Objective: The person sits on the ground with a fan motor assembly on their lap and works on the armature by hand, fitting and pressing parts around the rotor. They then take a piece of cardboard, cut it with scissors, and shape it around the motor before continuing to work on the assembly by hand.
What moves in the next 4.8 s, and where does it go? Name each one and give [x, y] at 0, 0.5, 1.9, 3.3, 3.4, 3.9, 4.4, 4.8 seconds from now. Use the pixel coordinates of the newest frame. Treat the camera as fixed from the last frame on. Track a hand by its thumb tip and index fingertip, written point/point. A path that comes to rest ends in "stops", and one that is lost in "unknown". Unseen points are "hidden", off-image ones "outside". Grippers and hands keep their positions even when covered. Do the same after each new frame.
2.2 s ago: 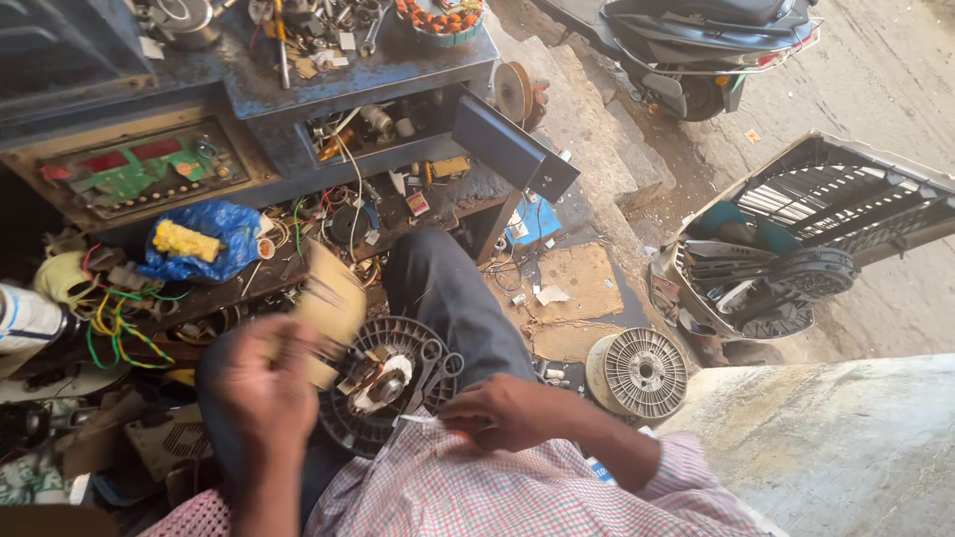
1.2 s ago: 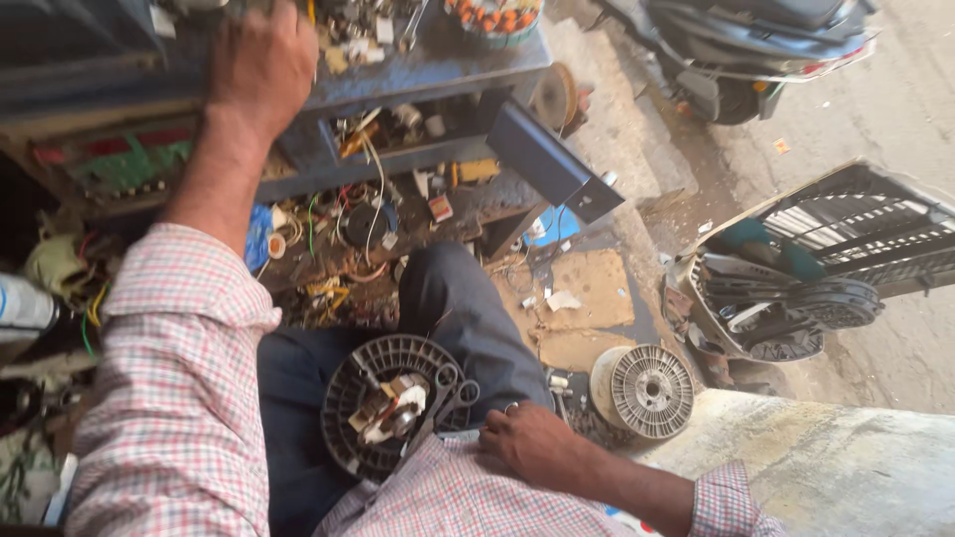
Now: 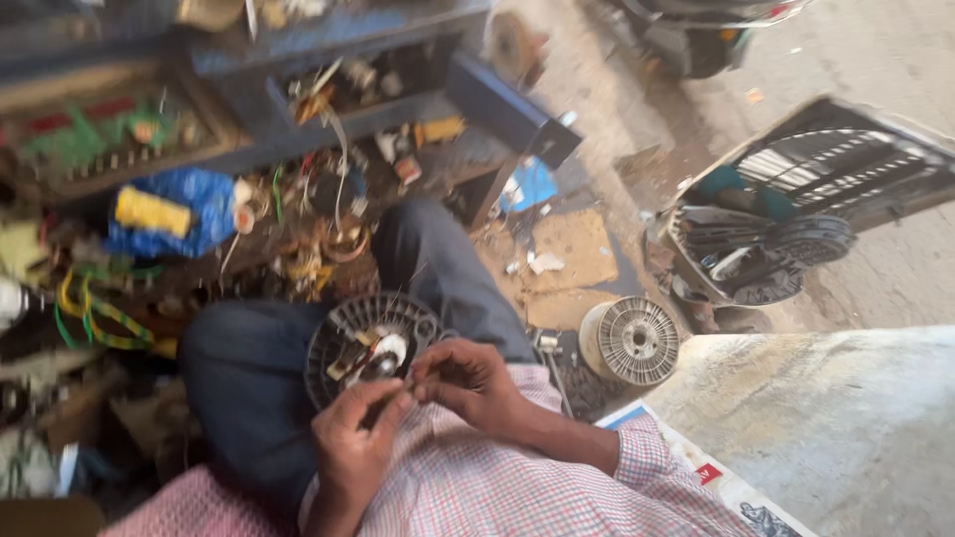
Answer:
small tan cardboard strip: hidden [410, 380] [399, 374] [417, 368] [417, 364] [413, 357] [409, 351] hidden
left hand: [410, 393]/[396, 376] [400, 392]/[384, 391] [403, 391]/[381, 386] [406, 380]/[397, 359] [404, 377]/[397, 353] [404, 366]/[393, 334] [388, 373]/[351, 323] [381, 395]/[342, 356]
right hand: [428, 388]/[424, 368] [437, 380]/[435, 362] [423, 396]/[418, 372] [425, 391]/[421, 346] [425, 383]/[421, 345] [424, 367]/[428, 334] [407, 370]/[404, 346] [402, 389]/[397, 351]

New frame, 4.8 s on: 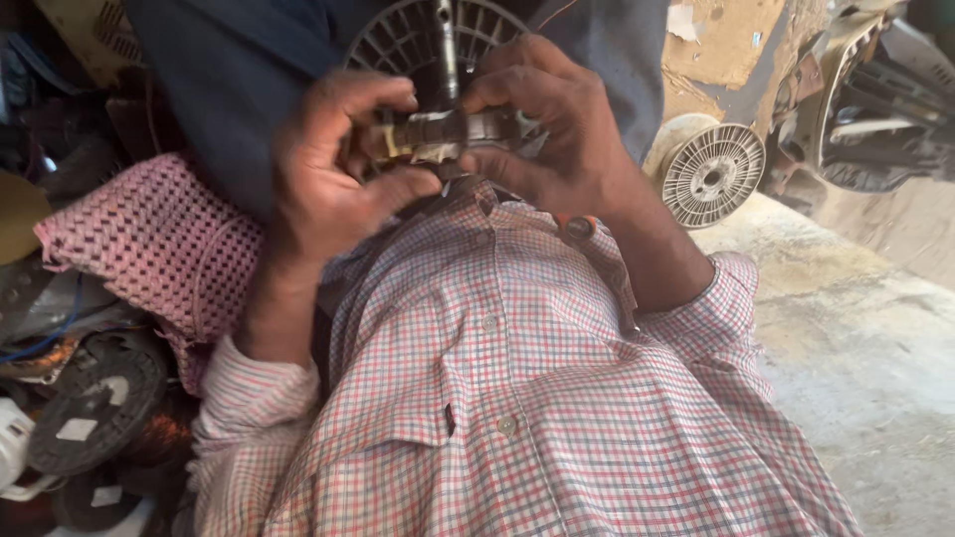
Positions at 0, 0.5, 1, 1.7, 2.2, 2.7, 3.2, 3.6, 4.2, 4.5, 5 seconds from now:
fan motor armature with metal shaft: [445, 133] [464, 152] [487, 132] [466, 129] [452, 128] [458, 112] [479, 114] [450, 102] [458, 120] stops
left hand: [434, 170]/[394, 91] [483, 113]/[454, 120] [440, 110]/[418, 116] [452, 147]/[416, 151] [435, 20]/outside [486, 152]/[488, 105] [463, 110]/[464, 95] [408, 97]/[395, 44] [501, 206]/[534, 162] [492, 189]/[502, 124] [437, 133]/[435, 111]
right hand: [463, 169]/[474, 113] [472, 166]/[478, 108] [461, 171]/[460, 117] [475, 180]/[467, 130] [470, 142]/[489, 76] [492, 132]/[500, 101] [488, 102]/[495, 66] [493, 81]/[481, 52] [480, 138]/[462, 130] [473, 147]/[475, 115] [485, 145]/[483, 133]

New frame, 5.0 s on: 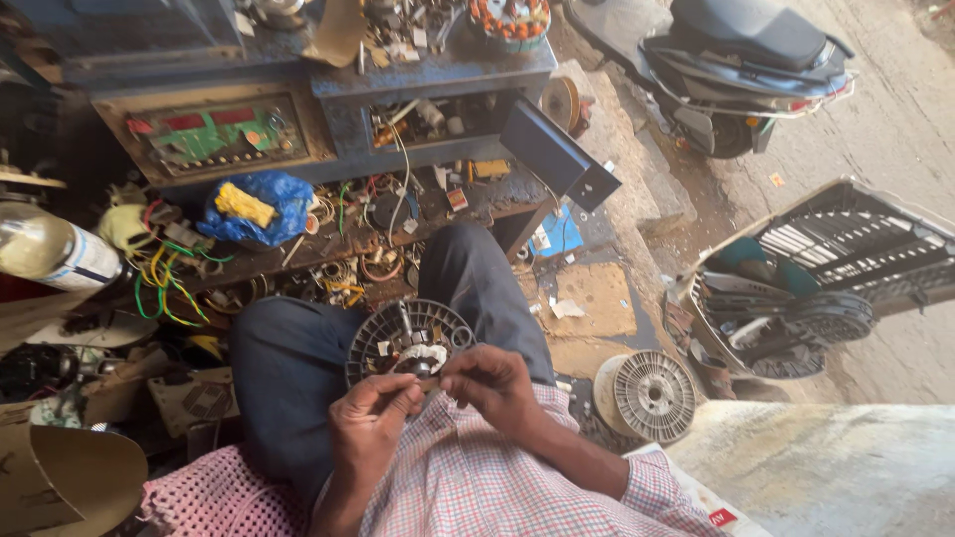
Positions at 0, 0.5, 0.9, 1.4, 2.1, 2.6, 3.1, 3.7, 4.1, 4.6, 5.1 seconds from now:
small tan cardboard strip: [428, 383] [440, 380] [440, 387] [440, 388] [427, 366] [430, 360] [409, 352] [404, 351] hidden hidden hidden
left hand: [414, 390]/[410, 376] [424, 395]/[402, 376] [411, 396]/[402, 384] [417, 399]/[408, 388] [431, 383]/[403, 362] [429, 372]/[404, 352] [418, 360]/[375, 348] [396, 352]/[396, 329] [397, 358]/[399, 353] [398, 356]/[400, 360] [409, 355]/[388, 367]
right hand: [446, 384]/[443, 377] [465, 389]/[462, 372] [475, 378]/[470, 367] [475, 378]/[470, 367] [441, 382]/[439, 354] [447, 378]/[437, 344] [435, 364]/[430, 314] [413, 376]/[409, 314] [411, 379]/[410, 321] [414, 380]/[413, 334] [412, 378]/[411, 337]

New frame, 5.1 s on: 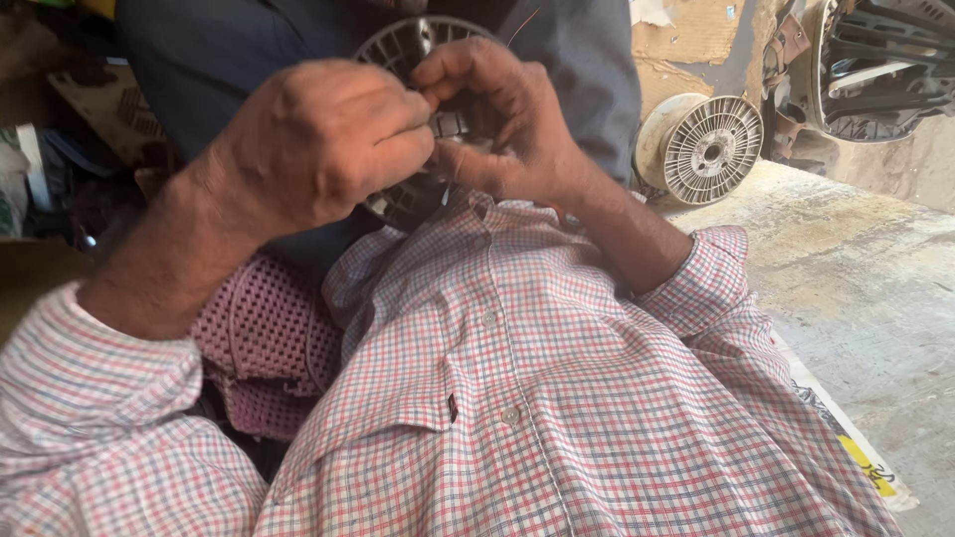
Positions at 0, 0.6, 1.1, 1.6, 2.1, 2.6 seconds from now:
fan motor armature with metal shaft: [445, 125] [438, 135] [440, 114] [407, 81] [432, 103] [442, 103]
left hand: [428, 130]/[394, 145] [402, 145]/[372, 152] [410, 152]/[390, 155] [395, 102]/[371, 9] [425, 119]/[414, 111] [424, 114]/[426, 99]
right hand: [430, 159]/[428, 86] [431, 161]/[415, 96] [432, 143]/[423, 95] [426, 126]/[407, 80] [439, 132]/[434, 106] [462, 112]/[470, 88]

